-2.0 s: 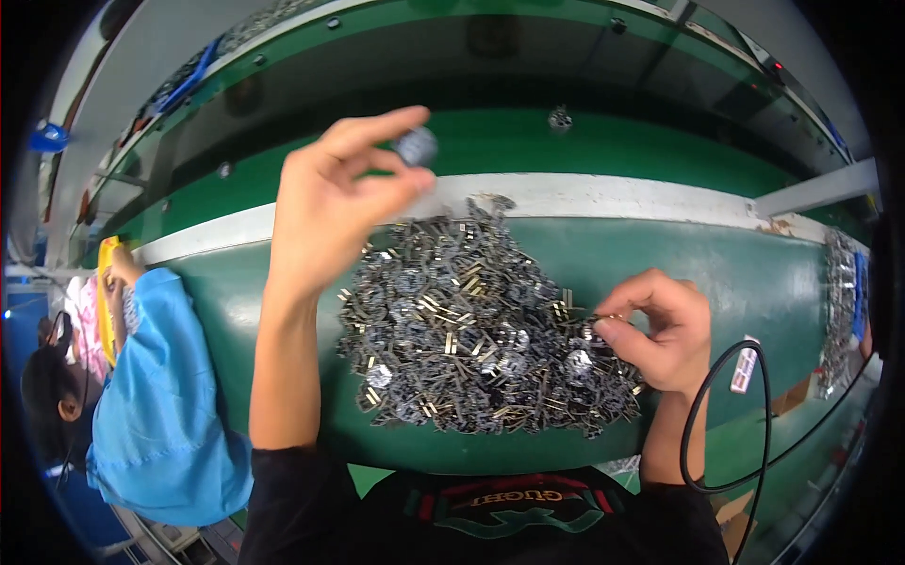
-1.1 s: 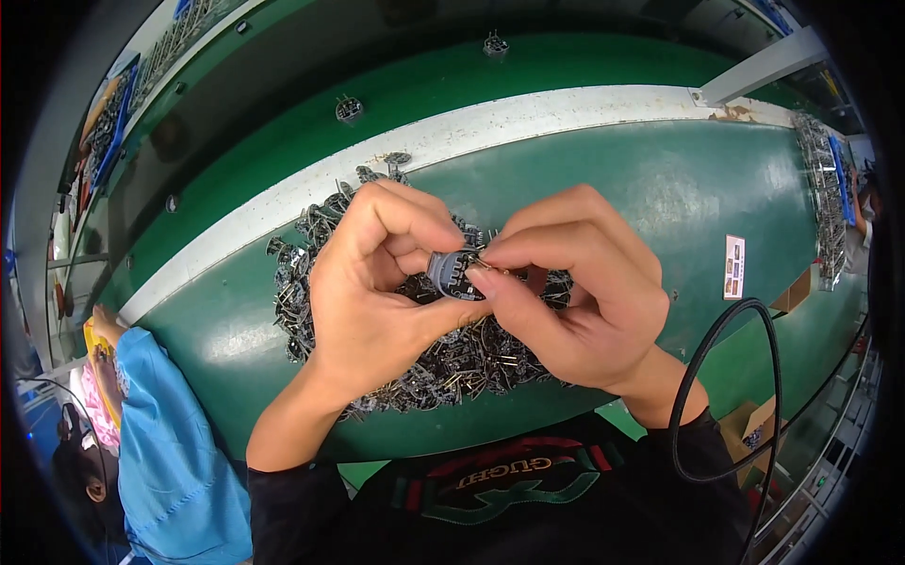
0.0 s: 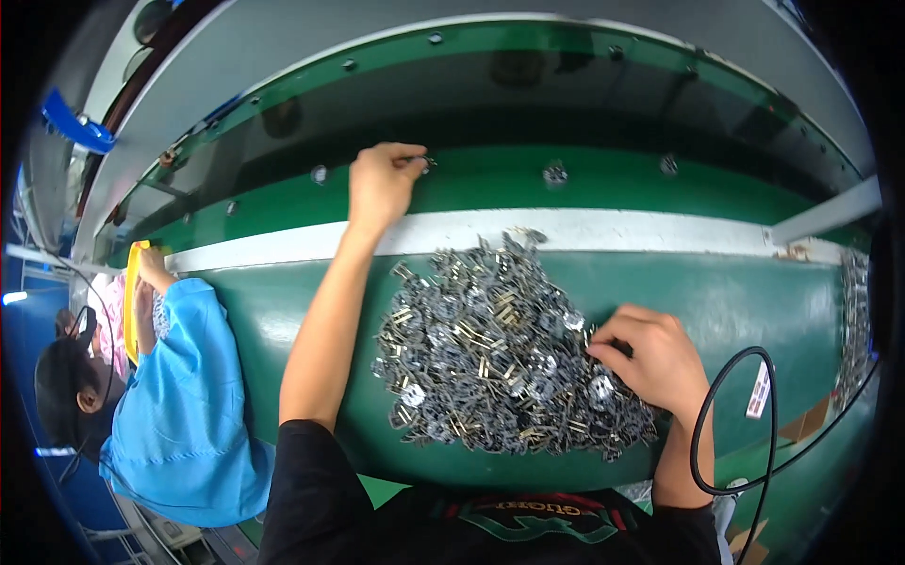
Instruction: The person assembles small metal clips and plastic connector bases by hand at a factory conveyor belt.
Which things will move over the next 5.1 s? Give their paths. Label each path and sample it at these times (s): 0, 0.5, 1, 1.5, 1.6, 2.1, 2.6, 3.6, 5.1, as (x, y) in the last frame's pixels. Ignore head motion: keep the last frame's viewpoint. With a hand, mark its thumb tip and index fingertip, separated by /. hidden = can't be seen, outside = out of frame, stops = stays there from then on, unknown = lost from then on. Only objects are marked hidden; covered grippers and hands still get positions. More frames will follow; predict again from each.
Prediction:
gray round connector base: (427, 164) (466, 157) stops
gray round connector base: (320, 174) (337, 165) (383, 161) (584, 335) (584, 344) (578, 351) (502, 206) (539, 184) (539, 184)
metal pronged clip: (588, 336) (638, 298) (644, 294) (614, 333) (608, 341) (580, 350) hidden hidden hidden
left hand: (422, 159)/(420, 148) (343, 184)/(336, 159) (402, 169)/(397, 146) (569, 364)/(580, 307) (570, 368)/(577, 316) (572, 375)/(566, 330) (480, 206)/(475, 191) (319, 164)/(318, 154) (574, 335)/(574, 293)
right hand: (601, 350)/(606, 339) (647, 295)/(643, 288) (646, 299)/(636, 276) (621, 324)/(621, 299) (615, 335)/(622, 313) (587, 346)/(597, 338) (617, 310)/(613, 296) (569, 321)/(566, 294) (593, 317)/(607, 309)

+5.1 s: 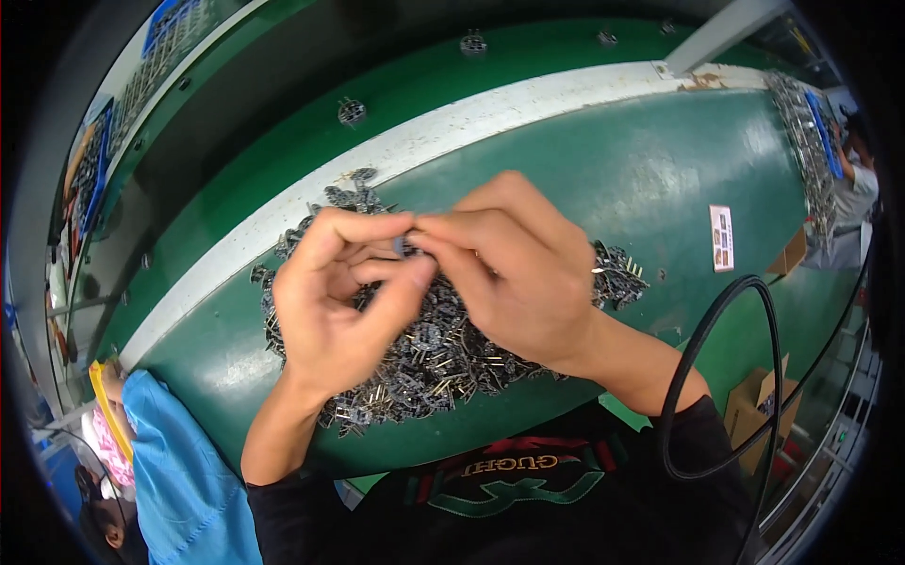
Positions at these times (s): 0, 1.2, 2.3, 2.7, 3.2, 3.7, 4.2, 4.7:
gray round connector base: (406, 246) (400, 59) stops
gray round connector base: hidden hidden (404, 221) (436, 228) (427, 242) (293, 147) (334, 126) (334, 126)
gray round connector base: hidden hidden (145, 231) (145, 231) (145, 231) (202, 187) (228, 171) (364, 172)
metal pronged clip: hidden (605, 150) (435, 230) (446, 233) (428, 238) hidden hidden hidden
left hand: (425, 263)/(398, 217) (103, 147)/(99, 144) (321, 215)/(368, 209) (388, 251)/(410, 183) (421, 281)/(419, 204) (278, 145)/(274, 137) (243, 180)/(228, 157) (382, 217)/(376, 143)
right hand: (435, 233)/(438, 218) (620, 162)/(618, 148) (448, 241)/(444, 210) (467, 225)/(473, 200) (449, 232)/(447, 211) (439, 229)/(435, 213) (474, 230)/(436, 218) (469, 222)/(474, 199)

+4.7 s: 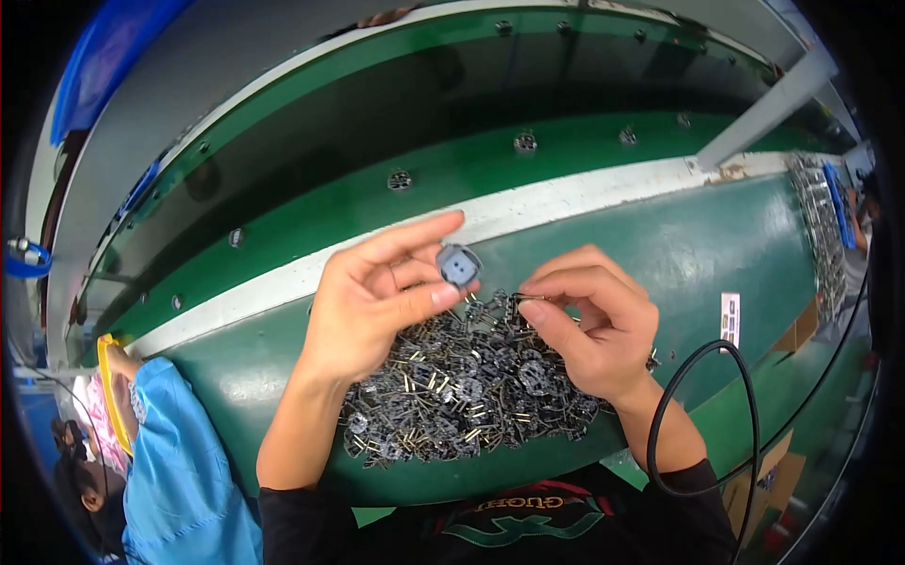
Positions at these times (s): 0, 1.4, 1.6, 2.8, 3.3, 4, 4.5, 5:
gray round connector base: (458, 264) (513, 306) (479, 285) (537, 180) stops
gray round connector base: (236, 237) (236, 237) (236, 237) (319, 197) (355, 210) (498, 327) (518, 323) (386, 204)
gray round connector base: hidden (223, 281) (223, 281) (223, 281) (223, 281) (223, 281) (223, 281) (264, 259)
metal pronged clip: hidden hidden hidden (510, 278) (506, 299) (493, 314) (500, 299) hidden
left hand: (450, 292)/(451, 227) (495, 337)/(497, 271) (447, 298)/(450, 249) (321, 203)/(318, 177) (386, 217)/(378, 173) (505, 334)/(495, 256) (499, 328)/(492, 248) (366, 195)/(368, 174)
right hand: (521, 307)/(529, 290) (516, 302)/(525, 290) (513, 287)/(509, 271) (522, 282)/(515, 259) (514, 294)/(515, 278) (508, 307)/(504, 298) (511, 293)/(520, 283) (503, 293)/(488, 281)

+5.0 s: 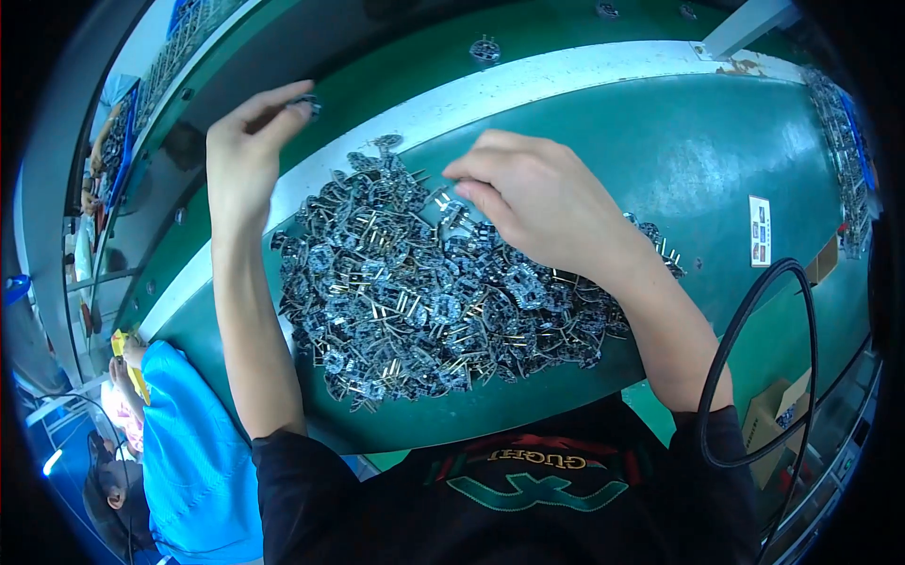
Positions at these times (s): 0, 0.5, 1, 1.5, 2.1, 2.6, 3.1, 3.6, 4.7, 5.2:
gray round connector base: (307, 106) outside stops
gray round connector base: (198, 210) (235, 175) (140, 168) (456, 222) (415, 182) (288, 103) (355, 39) stops
gray round connector base: hidden (167, 209) (167, 209) (167, 209) (167, 209) (200, 186) (226, 171) (291, 247) (381, 275) (253, 148)
metal pronged clip: hidden hidden (483, 220) (462, 223) hidden hidden hidden hidden hidden hidden
metal pronged clip: hidden hidden hidden hidden hidden hidden (447, 203) (422, 238) (389, 274) hidden
left hand: (304, 110)/(306, 89) (268, 170)/(256, 149) (280, 140)/(274, 103) (475, 255)/(448, 196) (401, 185)/(409, 146) (280, 127)/(277, 121) (244, 167)/(232, 154) (307, 249)/(326, 188) (383, 303)/(373, 232) (250, 146)/(246, 139)
right hand: (473, 189)/(453, 176) (487, 195)/(461, 192) (494, 224)/(482, 207) (483, 209)/(478, 194) (476, 192)/(446, 151) (457, 220)/(430, 202) (466, 191)/(449, 175) (444, 234)/(411, 196) (424, 266)/(391, 246) (469, 216)/(460, 198)

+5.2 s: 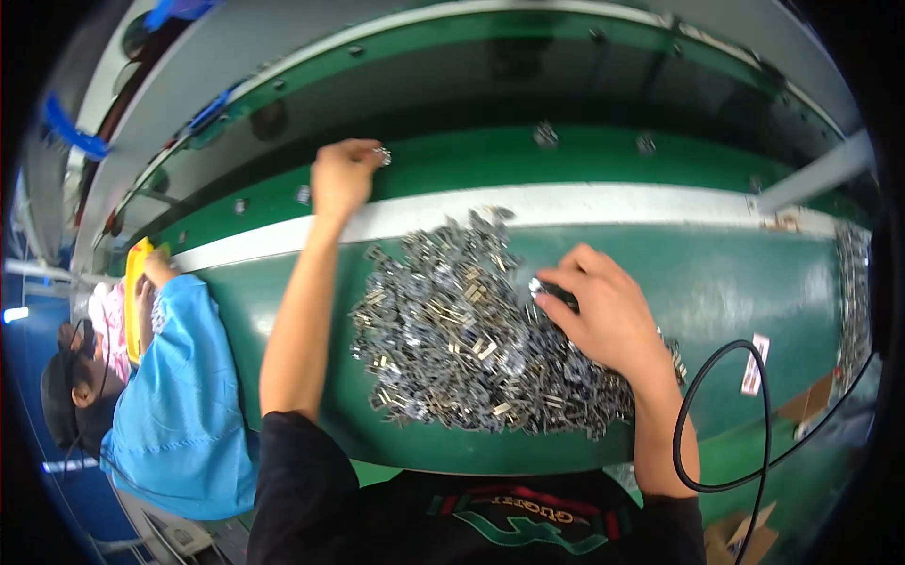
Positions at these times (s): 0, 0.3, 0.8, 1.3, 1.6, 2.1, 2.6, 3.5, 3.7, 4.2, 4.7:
gray round connector base: (382, 155) (428, 149) stops
gray round connector base: (304, 195) (321, 185) (372, 203) (524, 278) (531, 301) (527, 296) (380, 158) (462, 158) stops
gray round connector base: (240, 206) (240, 206) (240, 206) (240, 206) (240, 206) (240, 206) (240, 206) (449, 274) (490, 295) (438, 256) (437, 262)
metal pronged clip: (539, 288) (558, 284) (580, 286) (554, 304) (543, 305) (528, 298) hidden hidden hidden hidden hidden
left hand: (378, 152)/(373, 143) (338, 178)/(324, 161) (384, 211)/(380, 183) (490, 295)/(509, 254) (514, 323)/(521, 274) (509, 325)/(511, 279) (379, 155)/(373, 146) (462, 307)/(456, 238) (494, 322)/(474, 256) (415, 261)/(428, 233) (421, 268)/(440, 238)
right hand: (554, 293)/(551, 277) (566, 282)/(574, 279) (591, 277)/(592, 267) (561, 319)/(565, 297) (554, 308)/(568, 297) (543, 305)/(554, 291) (565, 282)/(559, 268) (526, 332)/(535, 310) (535, 328)/(540, 309) (552, 237)/(538, 225) (558, 274)/(540, 256)

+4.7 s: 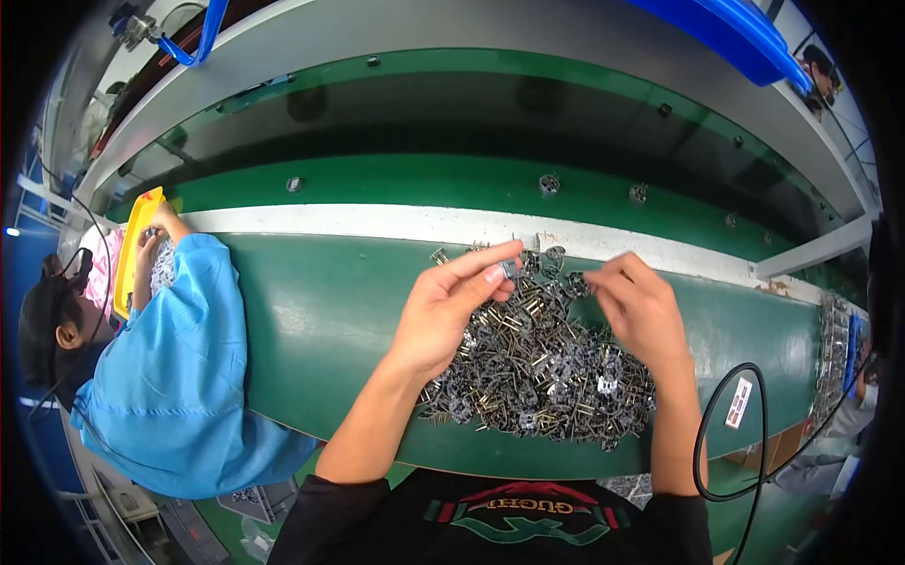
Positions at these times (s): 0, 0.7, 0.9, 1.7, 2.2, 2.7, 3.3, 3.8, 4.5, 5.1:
gray round connector base: (508, 270) (532, 320) (523, 324) (444, 162) (475, 169) stops
gray round connector base: (294, 184) (294, 184) (294, 184) (294, 184) (368, 177) (567, 253) (581, 326) (509, 212) (491, 195) (491, 195)
metal pronged clip: (578, 284) (563, 317) (559, 318) hidden hidden hidden hidden hidden hidden hidden
metal pronged clip: hidden hidden hidden hidden (592, 294) (608, 307) (592, 325) hidden hidden hidden
left hand: (499, 272)/(515, 249) (539, 316)/(557, 288) (537, 324)/(553, 291) (454, 160)/(441, 147) (379, 176)/(371, 156) (552, 272)/(559, 225) (569, 352)/(601, 303) (503, 218)/(517, 198) (403, 107)/(393, 96) (371, 65)/(372, 53)
right hand: (601, 297)/(591, 279) (574, 317)/(583, 304) (568, 325)/(580, 306) (586, 292)/(589, 277) (600, 300)/(597, 284) (609, 307)/(619, 290) (600, 328)/(612, 314) (622, 293)/(618, 268) (591, 299)/(589, 290) (574, 302)/(568, 293)

